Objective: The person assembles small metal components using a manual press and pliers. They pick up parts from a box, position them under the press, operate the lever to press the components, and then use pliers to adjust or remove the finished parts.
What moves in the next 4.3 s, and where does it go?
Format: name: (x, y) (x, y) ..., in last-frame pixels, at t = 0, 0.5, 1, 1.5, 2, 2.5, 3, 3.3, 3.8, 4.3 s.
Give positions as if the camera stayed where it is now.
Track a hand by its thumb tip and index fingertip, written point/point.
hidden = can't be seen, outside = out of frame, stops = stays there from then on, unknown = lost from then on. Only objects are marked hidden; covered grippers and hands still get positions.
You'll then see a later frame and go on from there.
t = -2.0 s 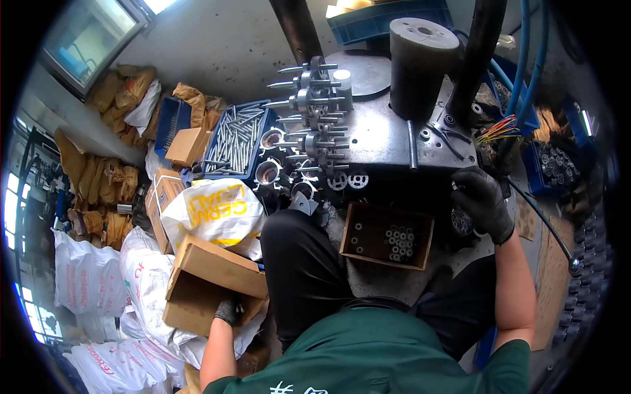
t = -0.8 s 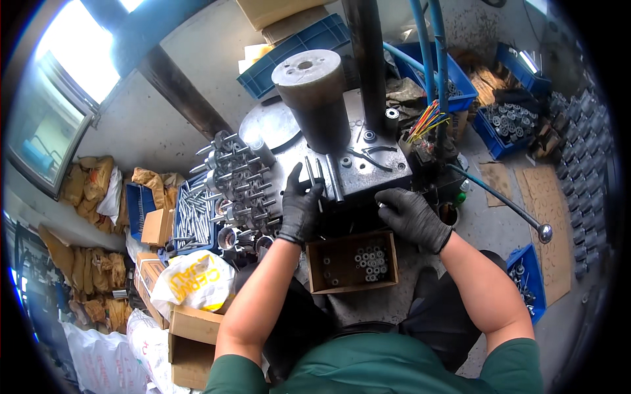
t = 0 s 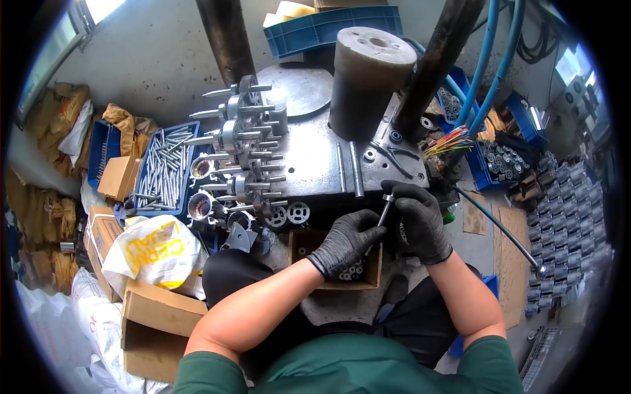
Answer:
thin steel shaft: (384, 215) (385, 213) (388, 204) (353, 217) (343, 236) (355, 236) (380, 254) (387, 251) (399, 246) (414, 240)
perforated metal disc: (275, 216) (275, 216) (275, 216) (277, 211) (328, 240) (345, 238) (372, 245) (379, 241) (392, 231) (407, 221)
perforated metal disc: (298, 213) (298, 213) (298, 213) (303, 208) (329, 261) hidden hidden hidden hidden (335, 209)
left hand: (386, 231)/(381, 225) (385, 230)/(382, 217) (359, 223)/(351, 218) (295, 207)/(269, 201) (330, 250)/(324, 239) (348, 247)/(341, 236) (361, 260)/(366, 243) (366, 270)/(381, 257) (349, 241)/(354, 221) (334, 213)/(327, 208)
right hand: (403, 198)/(392, 184) (395, 197)/(376, 189) (396, 189)/(379, 187) (353, 231)/(349, 225) (351, 241)/(345, 230) (363, 241)/(361, 230) (377, 237)/(371, 234) (385, 257)/(380, 258) (423, 224)/(424, 220) (414, 227)/(403, 205)

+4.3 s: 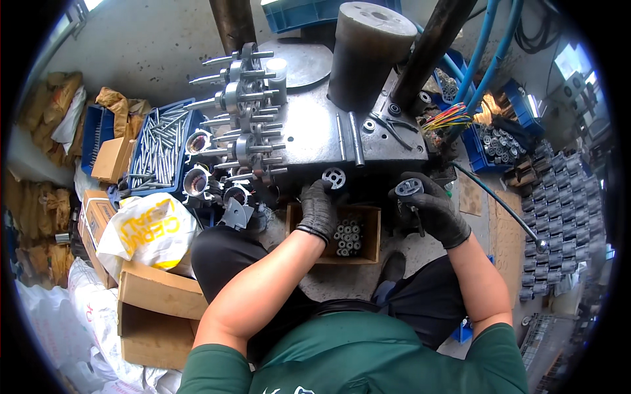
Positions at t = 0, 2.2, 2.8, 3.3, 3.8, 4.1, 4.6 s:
press lever with ball knob: (501, 201) (501, 201) (510, 180) (507, 151) (500, 168) (488, 205) (480, 208)
thick steel sleeve tube: (356, 138) (362, 140) (351, 50) outside outside outside outside
thin steel shaft: (414, 209) (369, 187) (377, 109) (359, 4) hidden hidden hidden
perforated metal disc: (408, 187) (380, 15) stops
small ring bearing: hidden (368, 176) (368, 105) hidden hidden hidden hidden
left hand: (332, 184)/(324, 180) (380, 192)/(373, 175) (380, 118)/(373, 83) outside outside outside outside
right hand: (415, 195)/(403, 175) (503, 180)/(501, 165) (549, 170)/(555, 159) (533, 93)/(536, 94) (534, 144)/(536, 134) (498, 260)/(497, 247) (487, 268)/(492, 270)

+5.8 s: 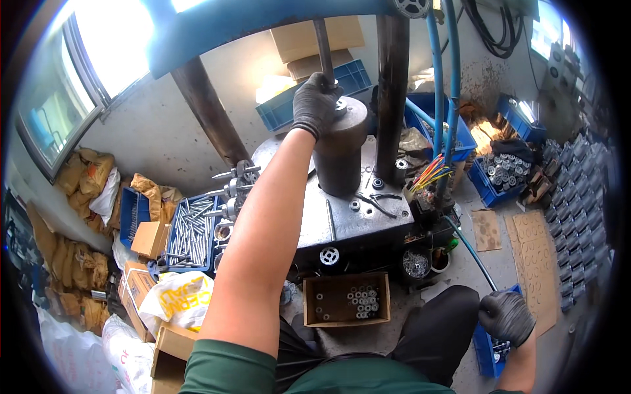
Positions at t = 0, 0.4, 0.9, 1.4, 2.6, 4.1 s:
press lever with ball knob: (472, 253) (473, 245) (473, 252) (473, 245) (474, 245) (475, 237)
thick steel sleeve tube: (323, 49) (322, 53) (323, 56) (324, 61) (326, 66) (345, 217)
thin steel shaft: hidden hidden (331, 100) hidden hidden (362, 270)
perforated metal disc: (339, 108) (339, 108) (339, 108) (339, 108) (339, 108) (366, 264)
left hand: (340, 91)/(331, 87) (339, 92)/(329, 87) (321, 88)/(329, 79) (325, 92)/(332, 85) (327, 94)/(336, 84) (361, 233)/(369, 246)
right hand: (483, 314)/(487, 309) (494, 294)/(492, 284) (488, 307)/(488, 304) (492, 294)/(490, 286) (495, 292)/(492, 285) (506, 261)/(510, 254)

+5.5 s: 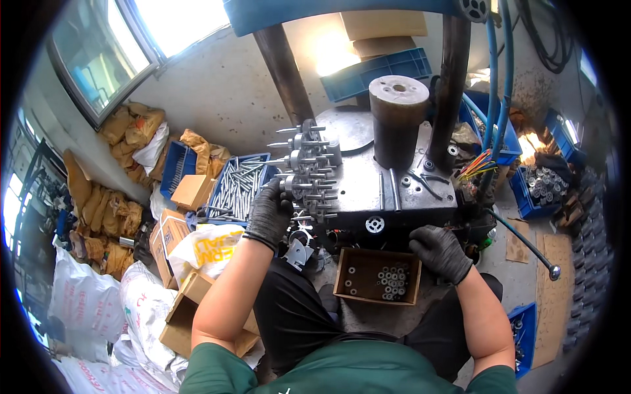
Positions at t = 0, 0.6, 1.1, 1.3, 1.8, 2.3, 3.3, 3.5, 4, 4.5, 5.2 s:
thin steel shaft: (382, 190) (382, 190) (382, 190) (382, 190) (382, 190) (387, 195) (406, 218) (408, 219) (408, 217) (360, 190) (406, 236)
small ring bearing: (406, 181) (406, 181) (406, 181) (406, 181) (406, 181) (408, 181) (405, 198) (407, 201) (397, 221) (355, 187) (402, 233)
left hand: (276, 177)/(282, 181) (279, 177)/(282, 180) (281, 186)/(280, 188) (280, 188)/(283, 189) (371, 229)/(370, 220) (382, 215)/(377, 205) (401, 234)/(405, 226) (404, 236)/(407, 226) (403, 235)/(403, 220) (366, 201)/(363, 179) (413, 243)/(412, 234)
right hand: (414, 244)/(414, 237) (409, 253)/(410, 245) (408, 256)/(408, 248) (407, 257)/(408, 249) (418, 222)/(417, 215) (408, 193)/(413, 188) (418, 201)/(412, 192) (420, 196)/(410, 195) (406, 217)/(397, 212) (386, 226)/(379, 225) (428, 245)/(435, 241)

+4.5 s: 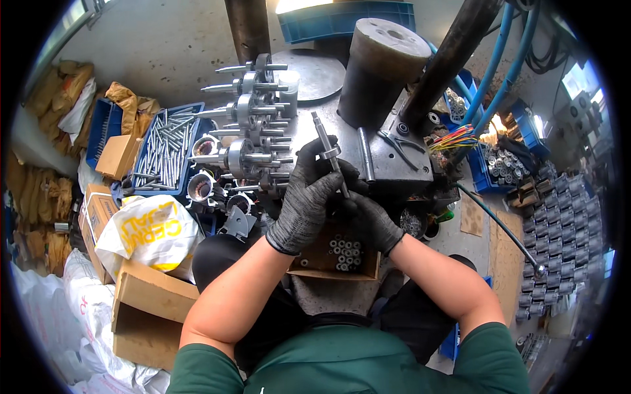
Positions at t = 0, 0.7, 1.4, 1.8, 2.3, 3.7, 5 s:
press lever with ball knob: (501, 225) (501, 225) (501, 225) (501, 225) (501, 225) (505, 185) (475, 236)
thick steel sleeve tube: (367, 154) (371, 155) (368, 155) (368, 155) (366, 156) outside outside
thin steel shaft: (330, 155) (374, 210) (376, 206) (375, 203) (371, 205) hidden hidden
perforated metal disc: hidden hidden (410, 40) (395, 28) (399, 34) stops
small ring bearing: (330, 153) (373, 208) (373, 191) (372, 192) (371, 195) hidden hidden
left hand: (341, 172)/(332, 139) (384, 220)/(380, 207) (382, 204)/(379, 188) (383, 207)/(378, 190) (377, 212)/(375, 191) (397, 18)/(395, 5) (400, 18)/(392, 7)
right hand: (349, 196)/(338, 193) (398, 221)/(404, 215) (423, 58)/(417, 52) (404, 35)/(406, 40) (511, 158)/(498, 154) (541, 145)/(545, 142) (480, 300)/(480, 296)

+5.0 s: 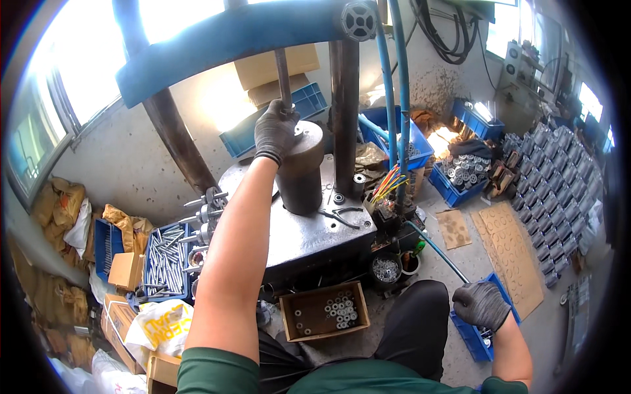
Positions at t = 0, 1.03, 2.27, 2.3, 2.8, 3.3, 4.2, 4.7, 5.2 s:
press lever with ball knob: (440, 254) (444, 208) (441, 247) (443, 249) (439, 243) (442, 245) (441, 192) (443, 190) (443, 219)
thick steel sleeve tube: (283, 77) (286, 83) (285, 85) (285, 85) (286, 92) (287, 93) (286, 91) (350, 159) (315, 226)
perforated metal disc: (298, 133) (298, 133) (298, 133) (298, 133) (298, 133) (298, 133) (298, 131) (317, 208) (333, 274)
left hand: (296, 114)/(288, 107) (299, 113)/(287, 109) (283, 117)/(293, 111) (284, 117)/(294, 111) (282, 120)/(292, 111) (284, 120)/(296, 110) (292, 118)/(296, 110) (326, 150)/(329, 135) (326, 245)/(337, 257)
right hand: (460, 305)/(460, 302) (467, 170)/(467, 158) (466, 293)/(460, 286) (466, 297)/(461, 291) (466, 283)/(461, 276) (467, 289)/(462, 284) (453, 125)/(455, 124) (443, 124)/(455, 129) (467, 196)/(472, 191)

